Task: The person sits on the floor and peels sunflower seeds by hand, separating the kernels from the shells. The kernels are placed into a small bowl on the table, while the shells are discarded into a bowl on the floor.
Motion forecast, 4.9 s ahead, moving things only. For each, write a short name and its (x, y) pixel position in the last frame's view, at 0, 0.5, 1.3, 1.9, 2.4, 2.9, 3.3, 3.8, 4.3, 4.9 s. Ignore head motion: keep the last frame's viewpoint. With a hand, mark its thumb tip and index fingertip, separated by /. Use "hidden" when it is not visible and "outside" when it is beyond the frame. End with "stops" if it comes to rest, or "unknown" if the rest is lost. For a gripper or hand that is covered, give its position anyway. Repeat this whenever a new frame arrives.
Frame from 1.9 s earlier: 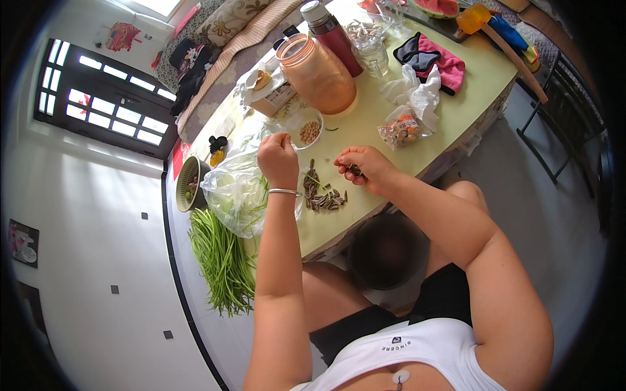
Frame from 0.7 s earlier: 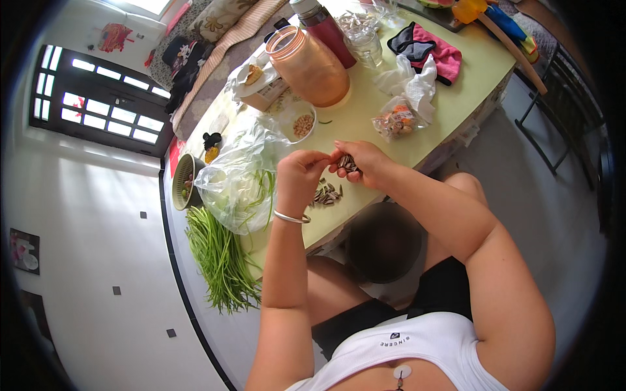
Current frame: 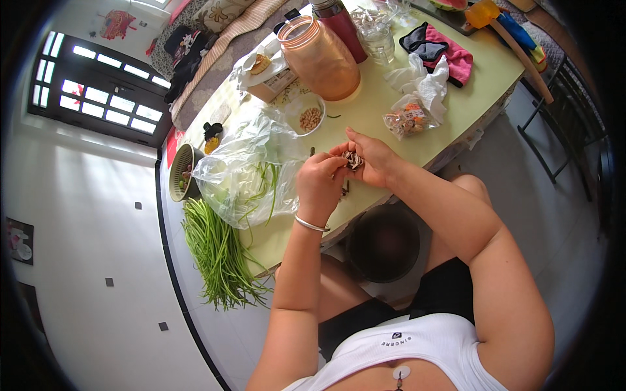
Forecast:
handful of sunflower seed shells: (353, 160) (353, 158) (355, 166) (350, 163) (346, 161) (349, 165) (351, 167) (355, 170) (352, 175) (353, 177)
sunflower seed: hidden hidden hidden (335, 159) (331, 166) (334, 171) (332, 170) (331, 165) (327, 169) (328, 170)
left hand: (343, 168)/(344, 161) (335, 159)/(334, 151) (326, 175)/(327, 170) (331, 163)/(332, 159) (332, 172)/(331, 162) (335, 175)/(334, 168) (335, 176)/(330, 166) (327, 171)/(326, 162) (329, 172)/(325, 164) (326, 172)/(323, 168)
right hand: (349, 129)/(335, 150) (350, 129)/(337, 148) (340, 152)/(341, 159) (336, 161)/(336, 164) (334, 169)/(336, 168) (337, 173)/(338, 174) (336, 169)/(337, 171) (339, 162)/(338, 162) (334, 168)/(333, 168) (332, 170)/(331, 170)

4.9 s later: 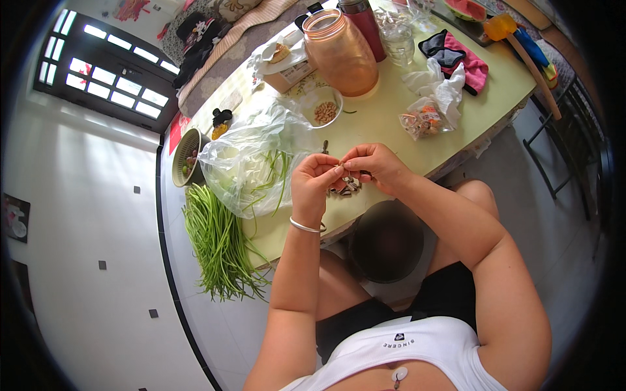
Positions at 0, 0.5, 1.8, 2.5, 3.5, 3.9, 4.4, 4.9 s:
handful of sunflower seed shells: (366, 173) (365, 174) (375, 153) (366, 166) (367, 168) (367, 169) (366, 155) (366, 169)
left hand: (339, 166)/(336, 162) (340, 168)/(338, 165) (319, 141)/(316, 135) (340, 152)/(341, 143) (349, 166)/(347, 162) (345, 164)/(342, 155) (339, 161)/(338, 157) (339, 155)/(337, 154)
right hand: (346, 164)/(344, 165) (348, 166)/(348, 167) (367, 143)/(359, 142) (351, 153)/(351, 155) (355, 161)/(356, 163) (350, 158)/(350, 158) (351, 159)/(350, 160) (357, 160)/(347, 158)

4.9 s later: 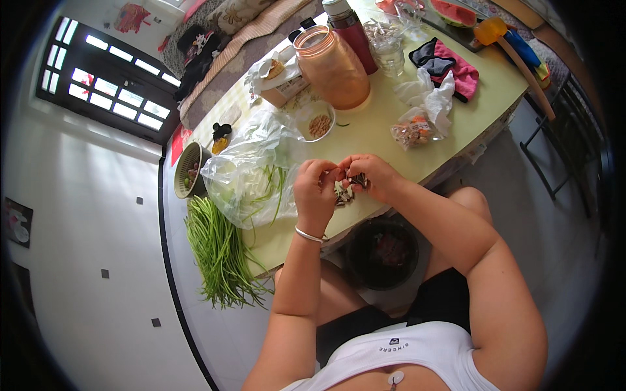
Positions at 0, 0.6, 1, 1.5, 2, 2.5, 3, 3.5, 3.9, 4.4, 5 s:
handful of sunflower seed shells: (358, 180) (364, 167) (355, 175) (355, 176) (354, 177) (353, 178) (355, 171) (361, 167) (356, 177) (355, 171) (355, 164)
sunflower seed: hidden hidden (321, 165) (340, 164) (339, 173) (333, 172) hidden hidden hidden hidden hidden
left hand: (331, 168)/(329, 167) (316, 163)/(314, 158) (315, 164)/(314, 161) (340, 171)/(339, 165) (338, 177)/(336, 169) (332, 170)/(329, 167) (318, 151)/(316, 143) (319, 162)/(323, 161) (329, 161)/(331, 156) (336, 167)/(337, 159) (339, 174)/(338, 166)
right hand: (349, 171)/(340, 170) (355, 156)/(348, 156) (342, 165)/(341, 166) (342, 167)/(342, 169) (343, 171)/(344, 172) (347, 169)/(343, 170) (347, 153)/(340, 163) (351, 153)/(347, 159) (343, 164)/(340, 167) (342, 163)/(343, 166) (341, 170)/(341, 170)

